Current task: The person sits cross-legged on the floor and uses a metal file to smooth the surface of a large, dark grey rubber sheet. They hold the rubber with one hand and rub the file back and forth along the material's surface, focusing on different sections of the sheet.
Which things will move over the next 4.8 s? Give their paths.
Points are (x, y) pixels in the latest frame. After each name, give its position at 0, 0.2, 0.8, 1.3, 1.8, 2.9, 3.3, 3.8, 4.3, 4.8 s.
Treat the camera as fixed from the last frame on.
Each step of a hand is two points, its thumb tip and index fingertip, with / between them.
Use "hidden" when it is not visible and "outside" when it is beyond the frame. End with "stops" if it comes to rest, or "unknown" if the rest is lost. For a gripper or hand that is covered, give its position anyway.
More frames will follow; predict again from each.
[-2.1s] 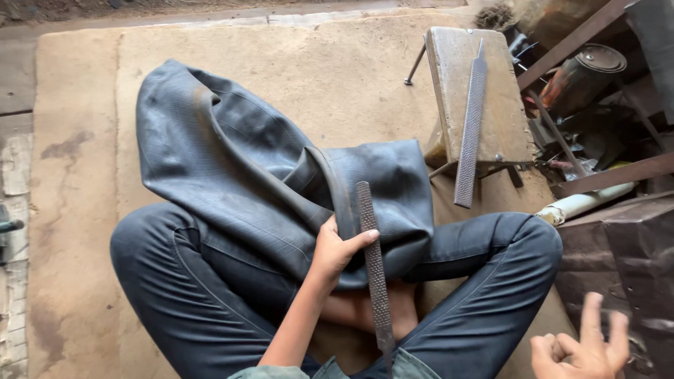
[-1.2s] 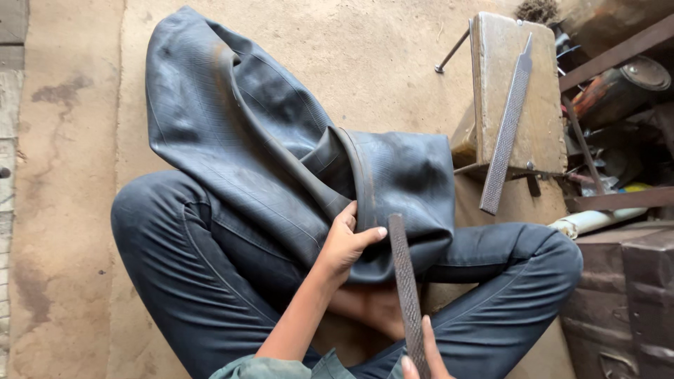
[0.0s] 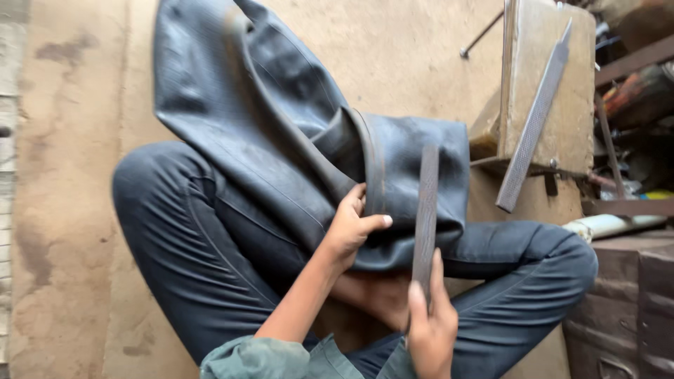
left hand: (389, 225)/(386, 190) (390, 224)/(388, 195) (389, 222)/(387, 192) (388, 228)/(390, 198) (389, 227)/(389, 196) (394, 233)/(397, 206) (392, 227)/(393, 203) stops
right hand: (413, 302)/(429, 263) (402, 319)/(421, 285) (410, 317)/(426, 279) (419, 277)/(434, 241) (414, 237)/(429, 204) (417, 239)/(426, 208) (406, 298)/(421, 264) (412, 321)/(426, 285) (420, 317)/(435, 278) (425, 264)/(436, 227)

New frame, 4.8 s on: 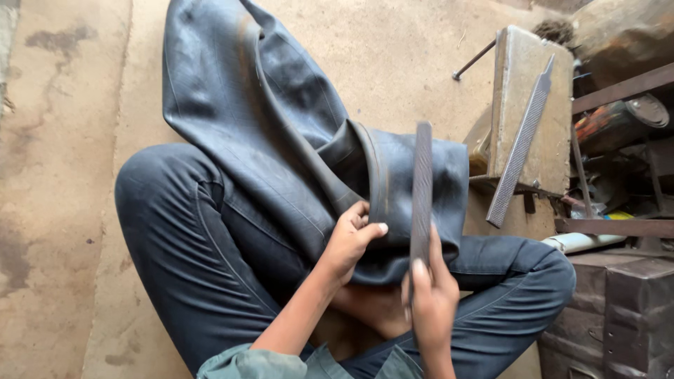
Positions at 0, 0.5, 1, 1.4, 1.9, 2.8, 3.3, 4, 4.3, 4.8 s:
left hand: (385, 225)/(386, 212) (384, 223)/(384, 209) (383, 221)/(385, 208) (382, 220)/(383, 208) (383, 221)/(383, 211) (388, 227)/(392, 212) (386, 223)/(387, 215) (386, 210)/(388, 217) (384, 206)/(380, 218) (384, 204)/(383, 214)
right hand: (417, 269)/(428, 234) (403, 257)/(417, 226) (391, 272)/(407, 236) (399, 333)/(413, 293) (402, 313)/(415, 275) (406, 255)/(417, 223) (400, 313)/(420, 275) (404, 277)/(424, 244) (410, 328)/(429, 290) (412, 285)/(428, 249)

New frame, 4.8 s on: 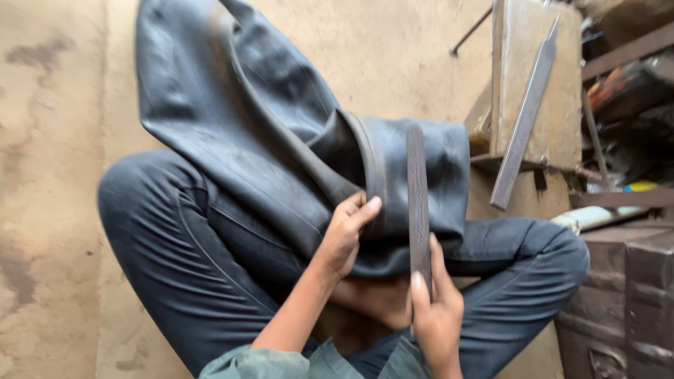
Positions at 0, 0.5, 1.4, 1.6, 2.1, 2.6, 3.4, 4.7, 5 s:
left hand: (380, 199)/(379, 209) (384, 203)/(392, 206) (378, 193)/(380, 205) (381, 203)/(385, 213) (379, 202)/(386, 209) (376, 200)/(375, 213) (382, 214)/(395, 202) (389, 231)/(398, 210) (387, 231)/(396, 207)
right hand: (414, 281)/(430, 242) (412, 250)/(428, 213) (419, 344)/(433, 305) (404, 277)/(422, 241) (408, 320)/(425, 281) (411, 327)/(424, 286) (419, 337)/(433, 295) (424, 361)/(438, 313) (406, 255)/(419, 214)

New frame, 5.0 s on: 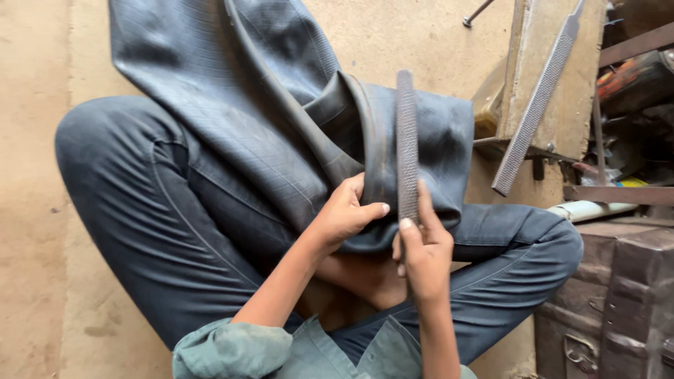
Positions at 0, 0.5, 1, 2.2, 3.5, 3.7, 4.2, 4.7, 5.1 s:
right hand: (404, 233)/(419, 193) (399, 276)/(415, 235) (396, 328)/(415, 285) (407, 302)/(423, 260) (394, 286)/(405, 243) (386, 274)/(402, 235) (394, 300)/(411, 258) (400, 277)/(411, 237) (402, 217)/(413, 181)

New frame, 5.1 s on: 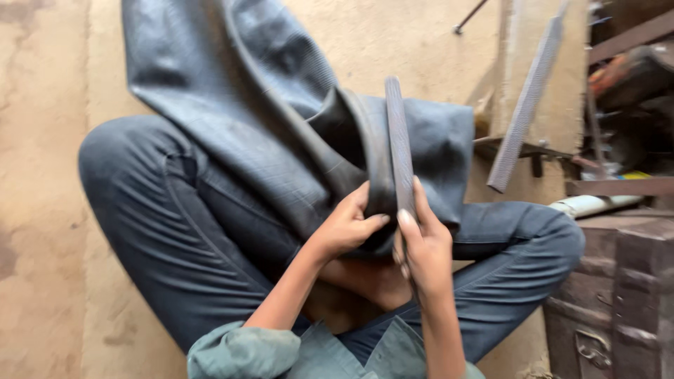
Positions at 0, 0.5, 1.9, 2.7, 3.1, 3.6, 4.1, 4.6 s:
left hand: (387, 220)/(396, 185) (388, 218)/(395, 178) (391, 220)/(398, 199) (391, 219)/(400, 195) (390, 218)/(393, 181) (386, 215)/(392, 178) (386, 210)/(394, 183) (379, 207)/(386, 181)
right hand: (401, 225)/(411, 187) (399, 302)/(415, 262) (403, 299)/(420, 264) (409, 260)/(414, 223) (412, 313)/(425, 281) (407, 254)/(412, 221) (395, 260)/(410, 229) (389, 288)/(406, 254)

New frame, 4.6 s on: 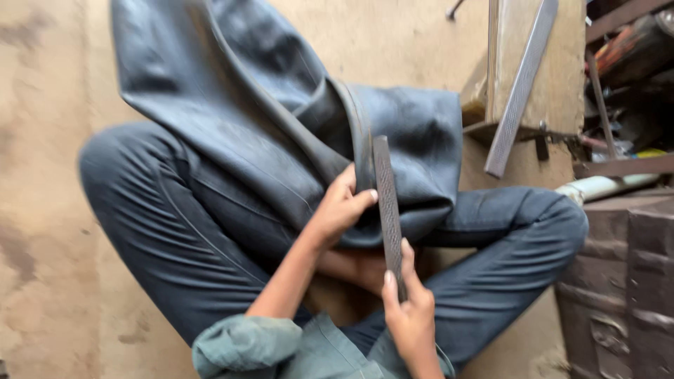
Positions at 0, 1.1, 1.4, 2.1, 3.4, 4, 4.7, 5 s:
left hand: (378, 196)/(384, 171) (378, 189)/(386, 179) (381, 189)/(389, 182) (377, 190)/(390, 178) (373, 173)/(385, 172) (371, 178)/(380, 176) (376, 178)/(390, 180) (383, 207)/(392, 187)
right hand: (392, 277)/(407, 242) (414, 276)/(426, 237) (395, 288)/(411, 256) (395, 275)/(411, 237) (411, 326)/(424, 286) (407, 322)/(422, 278) (402, 308)/(419, 264) (429, 293)/(437, 255)

